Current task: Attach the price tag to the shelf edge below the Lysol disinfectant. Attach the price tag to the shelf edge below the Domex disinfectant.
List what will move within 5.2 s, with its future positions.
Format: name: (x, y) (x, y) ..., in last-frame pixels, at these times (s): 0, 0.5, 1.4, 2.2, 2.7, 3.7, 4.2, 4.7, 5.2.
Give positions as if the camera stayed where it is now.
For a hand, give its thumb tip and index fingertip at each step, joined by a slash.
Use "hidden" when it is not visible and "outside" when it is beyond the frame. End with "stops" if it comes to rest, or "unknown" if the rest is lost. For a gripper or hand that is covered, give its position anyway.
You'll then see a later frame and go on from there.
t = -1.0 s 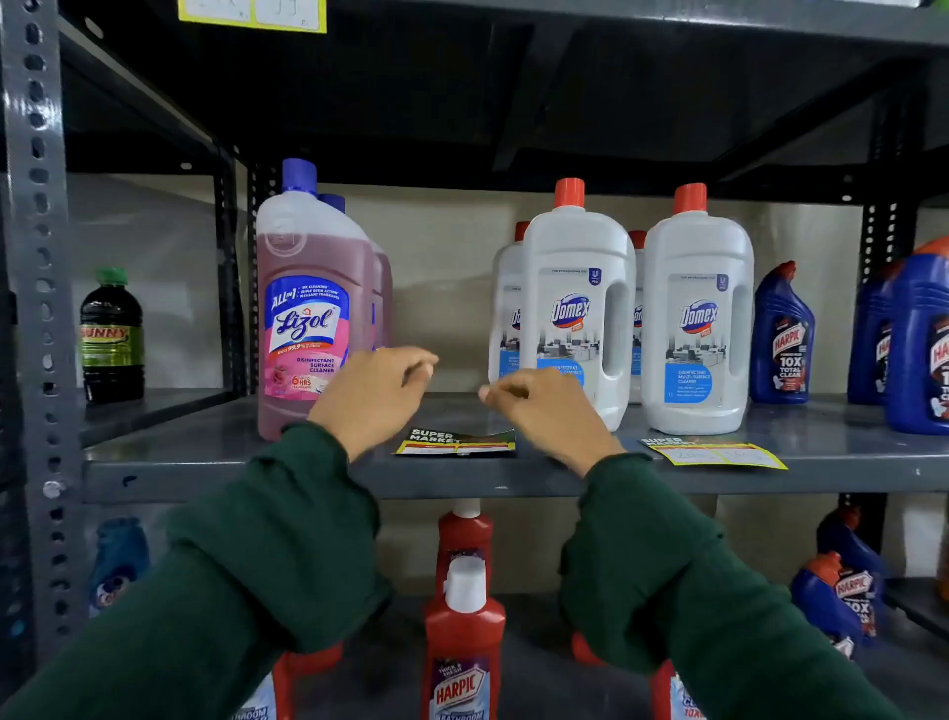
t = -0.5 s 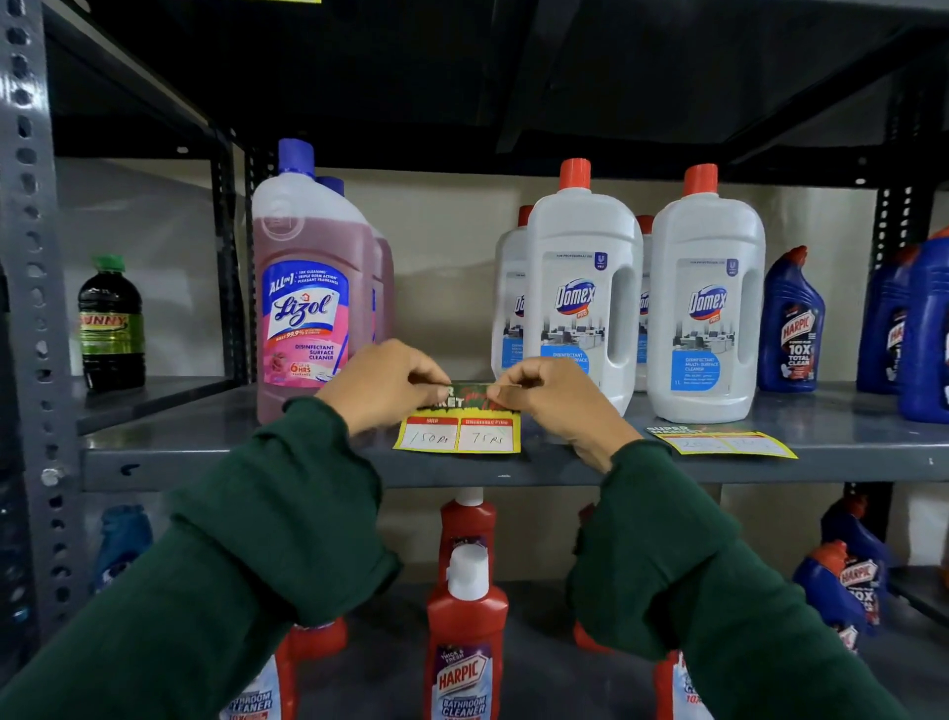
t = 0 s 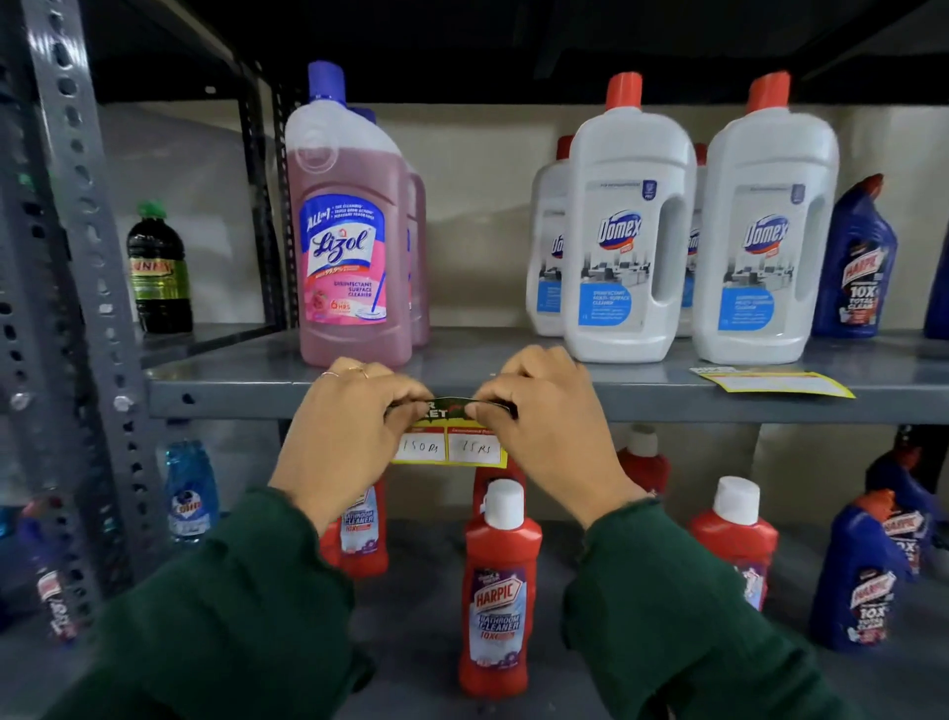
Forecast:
yellow and green price tag (200/160 Rs): (774, 382) (774, 382) (774, 382) (774, 382) (774, 382) (815, 386) (782, 434) (763, 444) (769, 426)
left hand: (419, 406)/(429, 404) (439, 418)/(431, 414) (447, 391)/(432, 385) (411, 379)/(362, 298) (464, 359)/(458, 311) (772, 360)/(729, 320) (771, 412)/(756, 413) (732, 403)/(730, 407) (755, 379)/(742, 361)
right hand: (469, 405)/(477, 405) (468, 410)/(490, 411) (464, 388)/(482, 377) (478, 379)/(509, 300) (591, 343)/(577, 305) (821, 361)/(819, 352) (801, 411)/(795, 412) (778, 391)/(789, 399) (784, 383)/(808, 344)

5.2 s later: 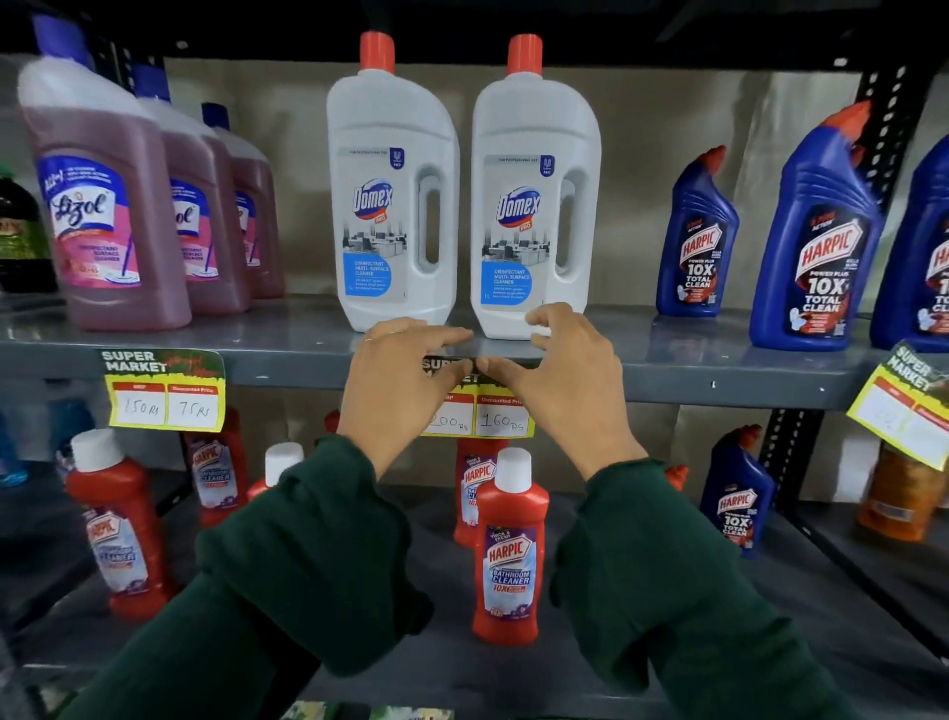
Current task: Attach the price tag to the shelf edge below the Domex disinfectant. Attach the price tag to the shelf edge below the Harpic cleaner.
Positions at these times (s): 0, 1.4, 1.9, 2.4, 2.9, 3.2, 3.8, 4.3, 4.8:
yellow and green price tag (120/100 Rs): (909, 404) (909, 404) (893, 399) (902, 411) (933, 423) (935, 422) (926, 421) stops
left hand: (466, 352)/(463, 334) (637, 349)/(636, 317) (812, 373)/(785, 361) (822, 370)/(788, 370) (905, 392)/(877, 380) (903, 386)/(877, 376) (885, 385)/(859, 364) (892, 375)/(858, 364) (886, 370)/(851, 358)
right hand: (479, 357)/(526, 319) (709, 350)/(696, 315) (920, 392)/(946, 373) (940, 394)/(933, 383) (943, 391)/outside (944, 386)/outside (935, 388)/outside outside outside

